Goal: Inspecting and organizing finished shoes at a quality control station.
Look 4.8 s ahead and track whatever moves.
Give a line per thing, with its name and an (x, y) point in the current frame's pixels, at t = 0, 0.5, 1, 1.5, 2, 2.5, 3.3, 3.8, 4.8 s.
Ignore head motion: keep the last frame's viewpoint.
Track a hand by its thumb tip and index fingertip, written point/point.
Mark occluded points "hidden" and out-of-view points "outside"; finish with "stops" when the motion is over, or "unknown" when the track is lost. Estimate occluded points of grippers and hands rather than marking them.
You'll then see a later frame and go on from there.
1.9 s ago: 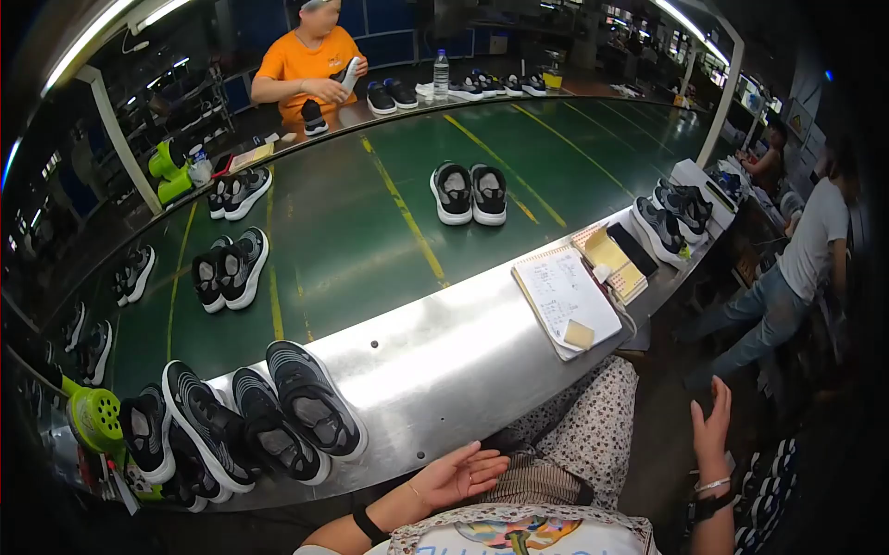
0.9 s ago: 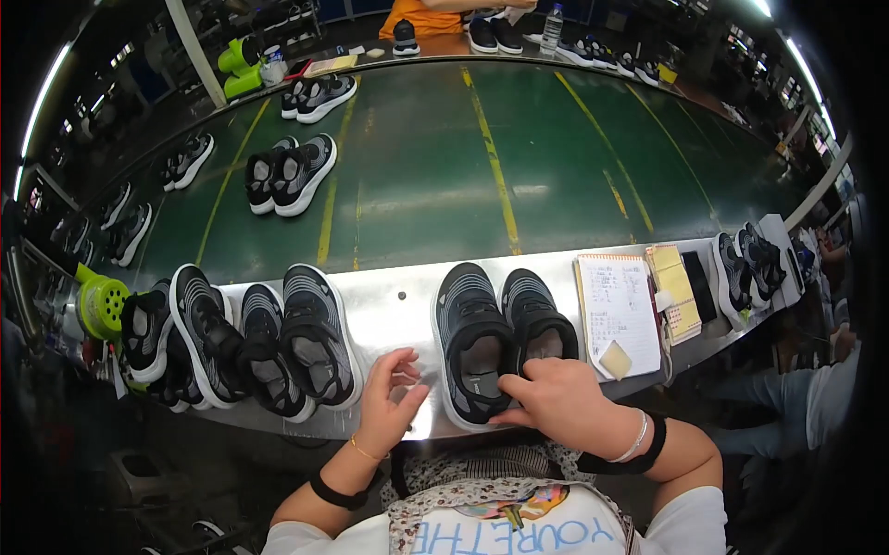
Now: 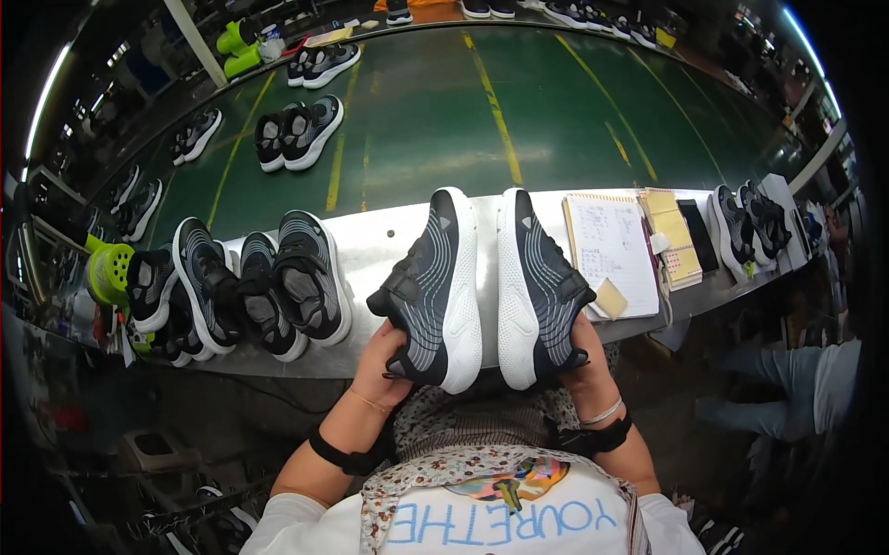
black sneaker with white sole: (436, 291) (446, 296) (443, 301) (436, 300) (418, 296) (395, 287) (393, 287) (373, 286) (340, 294)
black sneaker with white sole: (539, 291) (532, 297) (530, 300) (526, 298) (518, 296) (498, 290) (493, 288) (482, 285) (463, 286)
left hand: (411, 340)/(419, 300) (422, 324)/(440, 306) (424, 337)/(439, 315) (412, 339)/(423, 316) (396, 347)/(404, 312) (387, 342)/(386, 300) (413, 364)/(376, 300) (386, 364)/(373, 308) (372, 365)/(374, 322)
right hand: (557, 317)/(543, 290) (551, 325)/(536, 299) (555, 327)/(537, 302) (560, 332)/(536, 305) (551, 340)/(531, 310) (515, 356)/(533, 298) (496, 367)/(524, 310) (494, 362)/(511, 316) (492, 366)/(487, 325)

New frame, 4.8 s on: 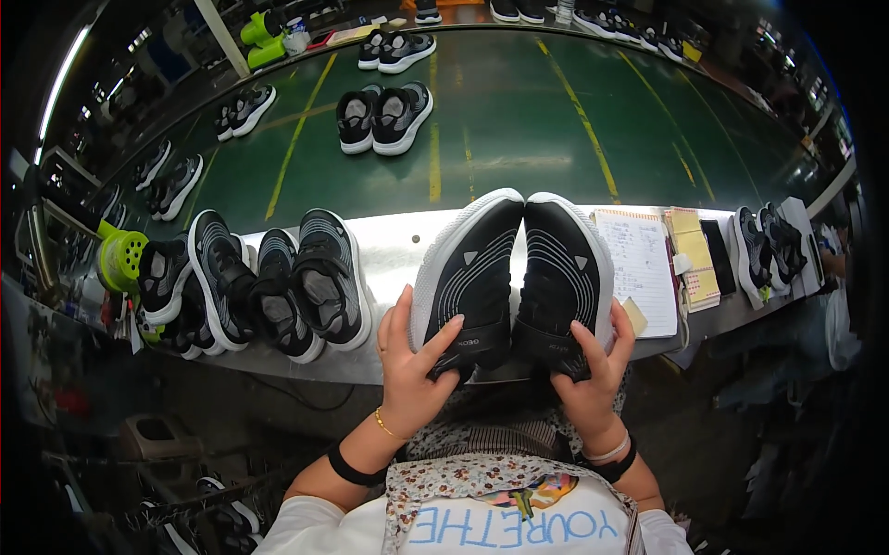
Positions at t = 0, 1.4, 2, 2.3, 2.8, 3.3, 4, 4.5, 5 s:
black sneaker with white sole: (469, 284) (445, 271) (462, 268) (461, 275) (456, 278) (445, 291) stops
black sneaker with white sole: (563, 287) (563, 277) (540, 276) (541, 278) (539, 280) (549, 283) (584, 366) (555, 331) (141, 331)
left hand: (447, 366)/(461, 321) (419, 269)/(450, 261) (434, 263)/(471, 249) (432, 269)/(465, 255) (424, 264)/(462, 258) (421, 274)/(422, 255) (527, 345)/(521, 286) (533, 395)/(482, 261) (116, 340)/(115, 322)
right hand: (564, 368)/(572, 326) (585, 275)/(550, 267) (562, 272)/(529, 263) (571, 277)/(534, 267) (564, 272)/(521, 267) (575, 276)/(531, 272) (569, 378)/(538, 381) (533, 358)/(498, 381) (500, 360)/(463, 355)

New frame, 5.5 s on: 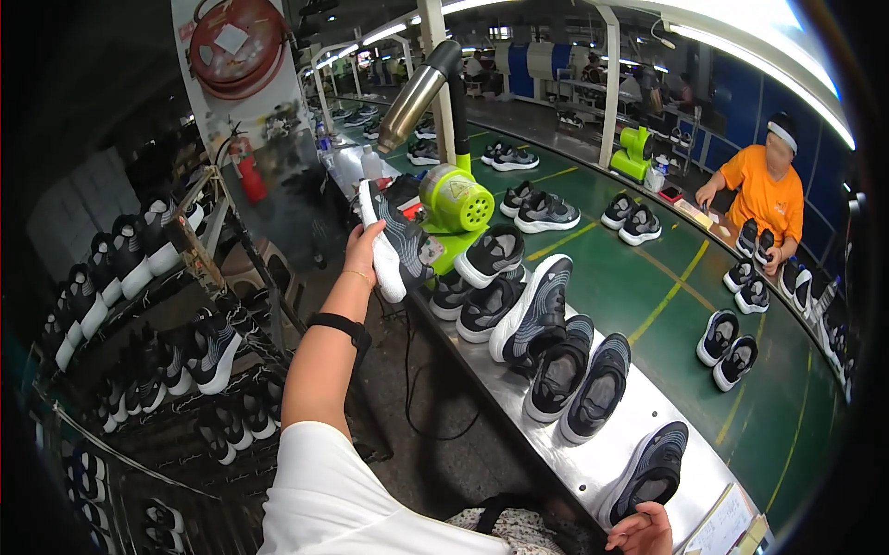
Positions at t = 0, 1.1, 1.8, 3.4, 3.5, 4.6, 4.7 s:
black sneaker with white sole: (397, 243) (407, 228) outside outside outside outside (669, 553)
left hand: (384, 220)/(380, 221) (396, 210)/(397, 206) (680, 513)/(687, 505) (746, 464)/(726, 522) (745, 463)/(726, 520) (702, 473)/(710, 463) (673, 464)/(677, 428)
right hand: (653, 518)/(640, 505) (661, 524)/(635, 502) (699, 541)/(696, 508) (673, 547)/(667, 518) (675, 547)/(666, 518) outside/(659, 531) (707, 553)/(693, 528)

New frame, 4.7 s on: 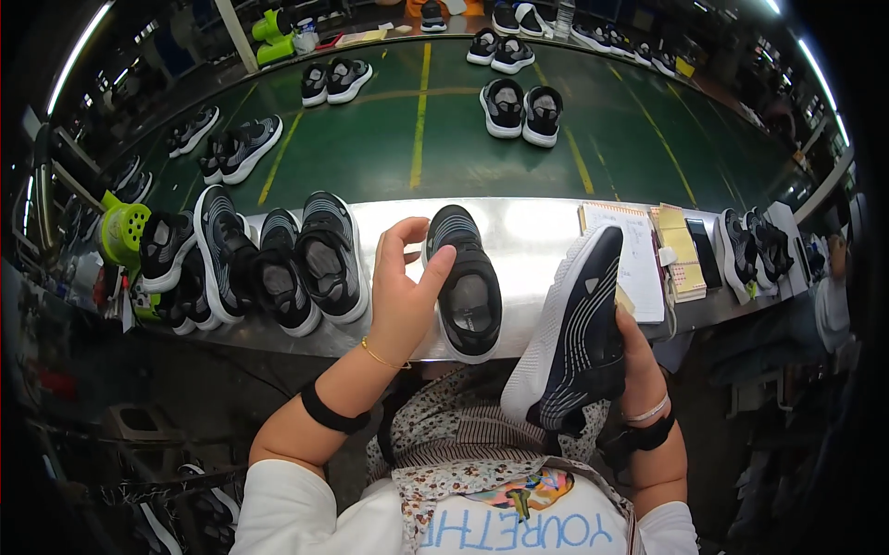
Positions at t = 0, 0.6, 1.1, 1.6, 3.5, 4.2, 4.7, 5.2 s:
black sneaker with white sole: (464, 283) (447, 278) (454, 279) (425, 275) (400, 355) (467, 388) (455, 392) (460, 383)
black sneaker with white sole: (574, 333) (546, 285) (557, 282) (534, 266) (480, 230) stops
left hand: (456, 260)/(429, 223) (430, 334)/(440, 302) (430, 336)/(435, 301) (416, 320)/(425, 289) (382, 375)/(399, 336) (499, 346)/(504, 229) (495, 347)/(484, 237) (468, 335)/(471, 261)
right hand: (621, 305)/(575, 287) (563, 304)/(567, 265) (561, 308)/(556, 277) (553, 300)/(551, 259) (563, 228)/(512, 195) (525, 212)/(468, 286) (481, 226)/(460, 307) (494, 226)/(460, 291)

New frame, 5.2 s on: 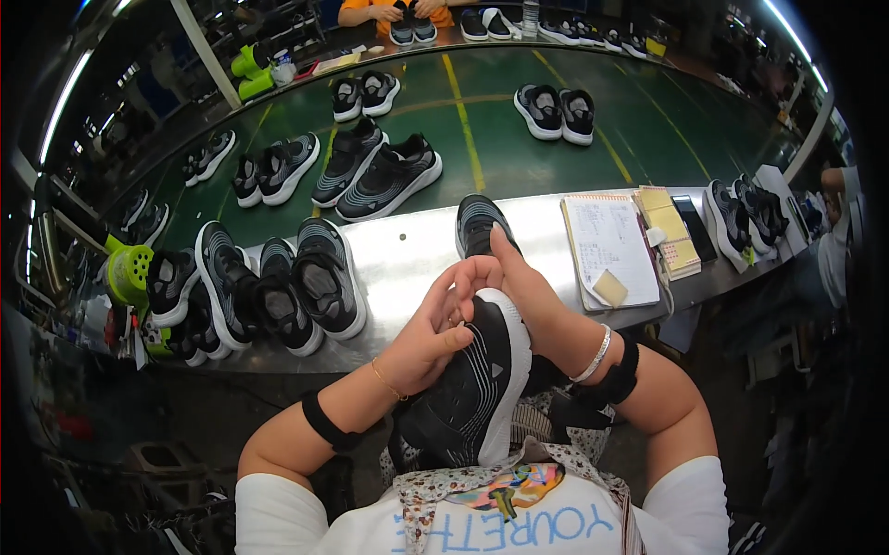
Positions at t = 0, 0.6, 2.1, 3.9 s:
black sneaker with white sole: (475, 382) (467, 385) (658, 230) hidden
black sneaker with white sole: (483, 229) (483, 229) (697, 195) hidden
left hand: (480, 335)/(477, 263) (438, 403)/(458, 326) (383, 156)/(380, 148) unknown
right hand: (494, 226)/(468, 293) (471, 244)/(446, 285) (659, 188)/(661, 151) (505, 196)/(507, 181)

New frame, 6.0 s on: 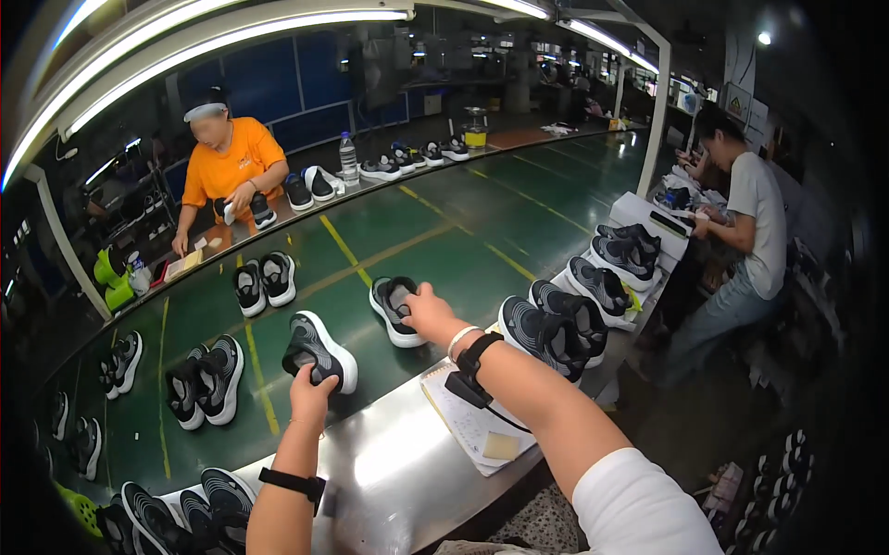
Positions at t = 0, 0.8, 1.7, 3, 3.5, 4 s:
black sneaker with white sole: (397, 309) (381, 466) (390, 450) (383, 451) (390, 460) (397, 481)
black sneaker with white sole: (320, 352) (338, 492) (319, 476) (308, 478) (311, 491) (313, 510)
left hand: (333, 380)/(314, 369) (346, 522)/(306, 493) (356, 526)/(301, 496) (350, 530)/(292, 499) (353, 540)/(296, 510) (352, 552)/(300, 530)
right hand: (407, 323)/(411, 314) (395, 486)/(398, 446) (411, 500)/(418, 451) (401, 504)/(412, 454) (406, 511)/(419, 462) (411, 526)/(421, 488)

